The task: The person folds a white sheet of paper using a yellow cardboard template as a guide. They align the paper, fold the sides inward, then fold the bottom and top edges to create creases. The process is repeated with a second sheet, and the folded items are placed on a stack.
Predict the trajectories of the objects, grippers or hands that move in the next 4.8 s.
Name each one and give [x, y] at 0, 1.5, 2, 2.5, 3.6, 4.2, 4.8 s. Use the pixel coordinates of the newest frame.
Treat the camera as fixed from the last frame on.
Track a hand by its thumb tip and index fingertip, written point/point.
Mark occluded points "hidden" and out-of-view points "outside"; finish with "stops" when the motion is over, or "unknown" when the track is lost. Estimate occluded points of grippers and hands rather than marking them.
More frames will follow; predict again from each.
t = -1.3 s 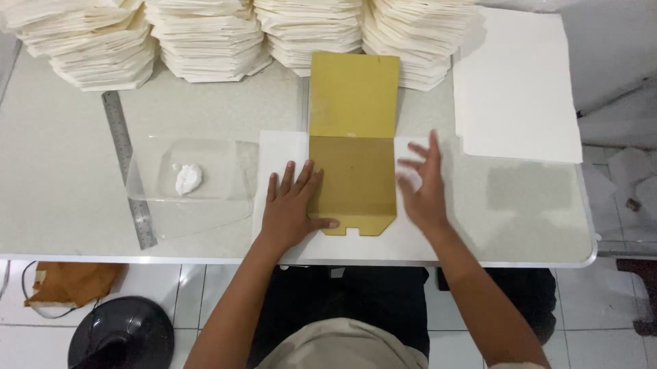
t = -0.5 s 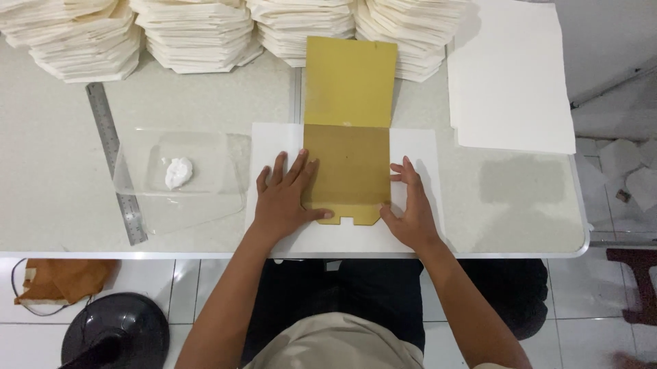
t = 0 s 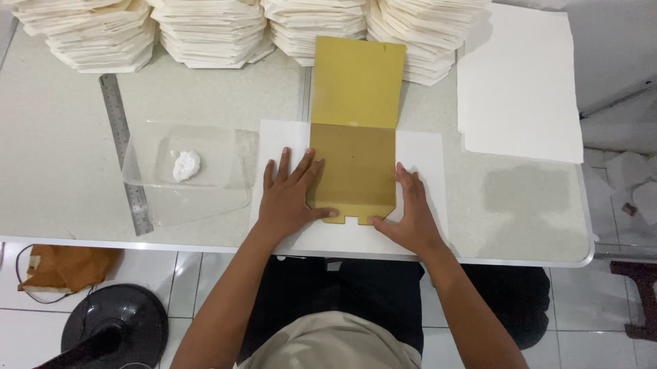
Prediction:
yellow cardboard template: [354, 133] [370, 138] [368, 136] [369, 130] [365, 125] stops
white sheet of paper: [349, 190] [353, 191] [358, 191] [374, 190] stops
left hand: [336, 215]/[320, 162] [312, 163]/[281, 133] [302, 173]/[292, 132] [354, 187]/[356, 152] [353, 187]/[356, 153] [351, 185]/[354, 153] [362, 189]/[338, 139]

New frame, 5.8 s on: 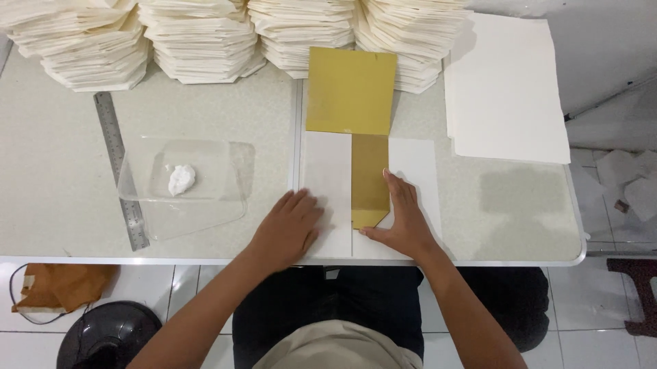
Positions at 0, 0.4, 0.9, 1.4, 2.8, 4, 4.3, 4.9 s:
yellow cardboard template: [355, 137] [346, 123] stops
white sheet of paper: [368, 197] [369, 197] [366, 199] [368, 197] [344, 195] stops
left hand: [319, 232]/[321, 211] [344, 228]/[343, 167] [342, 229]/[342, 165] [343, 228]/[341, 164] [352, 212]/[347, 185] [350, 185]/[345, 185] [346, 187]/[342, 186] [340, 188]/[335, 174]
right hand: [363, 231]/[386, 172] [375, 213]/[401, 165] [393, 200]/[447, 157] [410, 212]/[459, 171] [343, 201]/[362, 149] [351, 196]/[366, 150] [370, 179]/[391, 141] [363, 172]/[369, 140]

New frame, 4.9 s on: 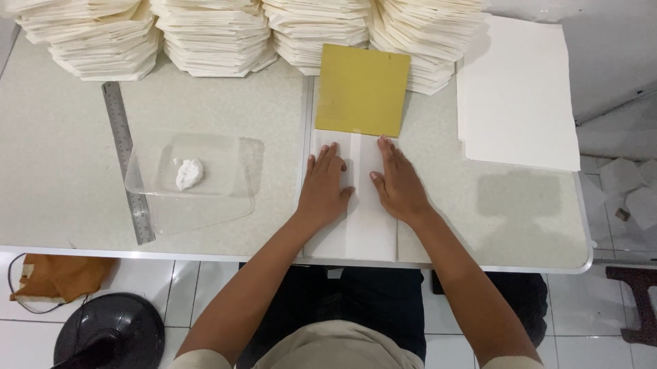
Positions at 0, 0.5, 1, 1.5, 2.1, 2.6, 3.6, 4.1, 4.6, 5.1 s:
white sheet of paper: [353, 197] [353, 196] [353, 196] [352, 197] [352, 197] [354, 194] [353, 194] [352, 193] [374, 197] [373, 196]
left hand: [350, 188]/[345, 173] [355, 196]/[359, 164] [365, 230]/[362, 169] [362, 224]/[359, 167] [360, 234]/[353, 163] [362, 231]/[354, 161] [334, 222]/[340, 199] [335, 222]/[333, 184] [334, 222]/[334, 184] [321, 218]/[316, 187]
right hand: [374, 172]/[381, 141] [371, 169]/[376, 138] [367, 208]/[386, 152] [386, 259]/[397, 175] [377, 269]/[387, 181] [354, 174]/[363, 140] [344, 170]/[333, 143] [352, 186]/[329, 165] [405, 163]/[406, 120] [186, 218]/[174, 164]

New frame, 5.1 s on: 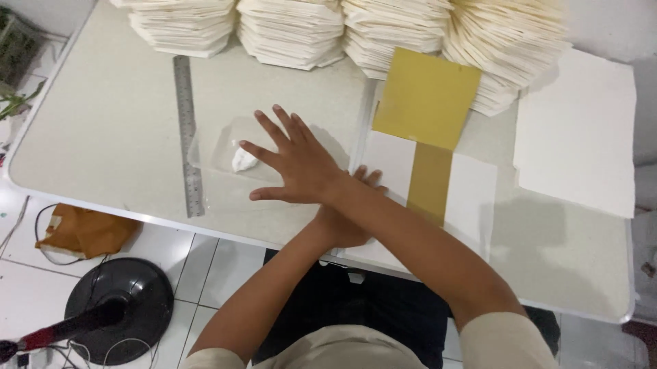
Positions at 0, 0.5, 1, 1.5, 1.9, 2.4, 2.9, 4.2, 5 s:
left hand: [374, 221]/[371, 190] [382, 218]/[377, 194] [385, 220]/[386, 188] [385, 220]/[387, 186] [385, 220]/[387, 187] [385, 220]/[386, 187] [384, 219]/[386, 186] [385, 221]/[388, 188] [385, 220]/[393, 186]
right hand: [249, 199]/[243, 144] [291, 193]/[291, 130] [397, 178]/[414, 148] [385, 188]/[410, 156] [389, 197]/[411, 161] [392, 173]/[418, 138] [386, 170]/[408, 140] [400, 163]/[420, 136] [372, 287]/[396, 245]

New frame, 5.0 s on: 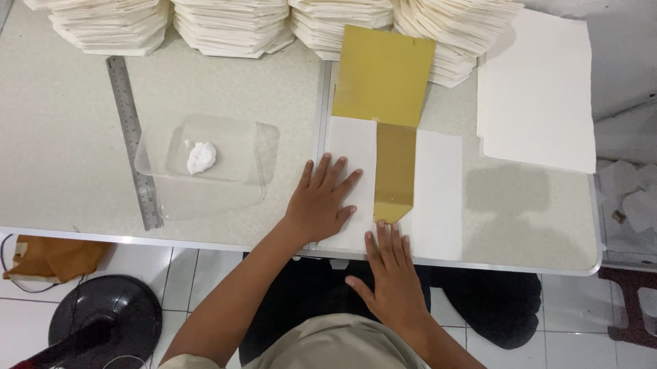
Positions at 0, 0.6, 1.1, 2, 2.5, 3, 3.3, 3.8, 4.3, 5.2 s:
left hand: [354, 207]/[359, 172] [355, 218]/[363, 175] [353, 220]/[363, 180] [355, 205]/[359, 172] stops
right hand: [347, 277]/[367, 232] [196, 214]/[194, 153] [221, 208]/[216, 145] [342, 276]/[365, 233] [338, 282]/[368, 231] [338, 270]/[371, 217] [345, 264]/[375, 213] [345, 259]/[374, 210] [417, 224]/[469, 193] [426, 190]/[473, 152]

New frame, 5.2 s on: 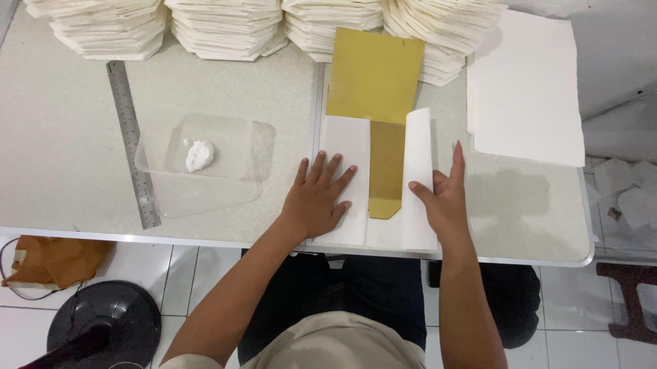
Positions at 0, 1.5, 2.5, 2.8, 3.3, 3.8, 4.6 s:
yellow cardboard template: [373, 122] [373, 122] [373, 122] [373, 122] [373, 122] [381, 118] [379, 142]
white sheet of paper: [375, 184] [364, 181] [364, 180] [364, 184] [365, 184] [365, 193] [365, 193]
left hand: [349, 203]/[354, 169] [362, 191]/[351, 170] [354, 182]/[349, 172] [359, 187]/[349, 172] [377, 212]/[354, 168] [377, 212]/[338, 148] [352, 180]/[353, 153]
right hand: [416, 184]/[460, 146] [358, 175]/[414, 114] [356, 190]/[404, 136] [349, 230]/[394, 165] [382, 156]/[452, 118] [443, 133]/[461, 108] [398, 172]/[406, 134]

